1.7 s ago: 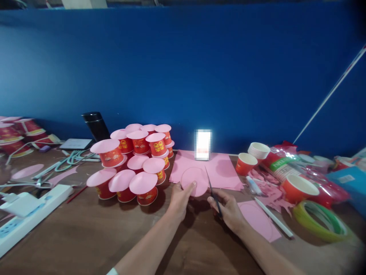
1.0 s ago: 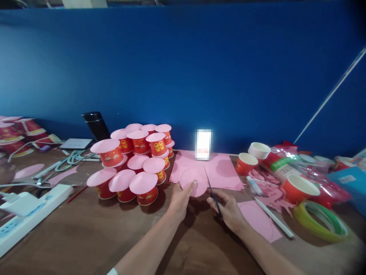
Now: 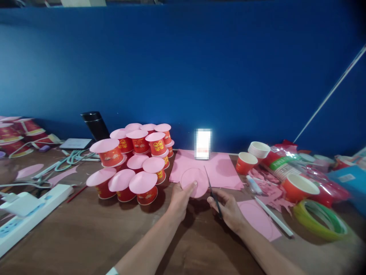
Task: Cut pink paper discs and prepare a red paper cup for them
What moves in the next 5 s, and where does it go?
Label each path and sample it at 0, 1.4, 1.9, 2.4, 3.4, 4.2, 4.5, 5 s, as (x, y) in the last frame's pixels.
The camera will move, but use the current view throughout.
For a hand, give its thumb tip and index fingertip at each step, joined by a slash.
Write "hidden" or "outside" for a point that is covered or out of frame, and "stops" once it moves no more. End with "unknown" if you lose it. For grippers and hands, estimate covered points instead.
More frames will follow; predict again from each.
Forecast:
left hand: (198, 182)/(195, 179) (197, 181)/(195, 179) (196, 181)/(194, 178) (194, 180)/(192, 178) (195, 179)/(196, 179) (202, 184)/(197, 186) (198, 183)/(194, 185) (197, 186)/(192, 187)

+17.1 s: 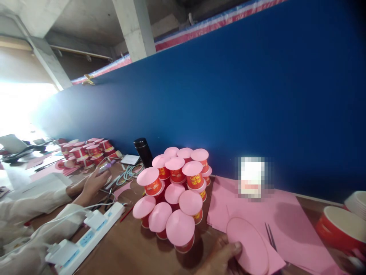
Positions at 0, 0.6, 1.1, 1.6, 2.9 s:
pink paper with traced circle: (250, 246) (251, 248) (254, 249) (257, 255) (235, 239)
black-handled scissors: hidden hidden (286, 273) outside outside
left hand: (241, 244)/(243, 240) (241, 247)/(239, 242) (247, 253)/(242, 241) (250, 260)/(245, 246) (239, 246)/(235, 242)

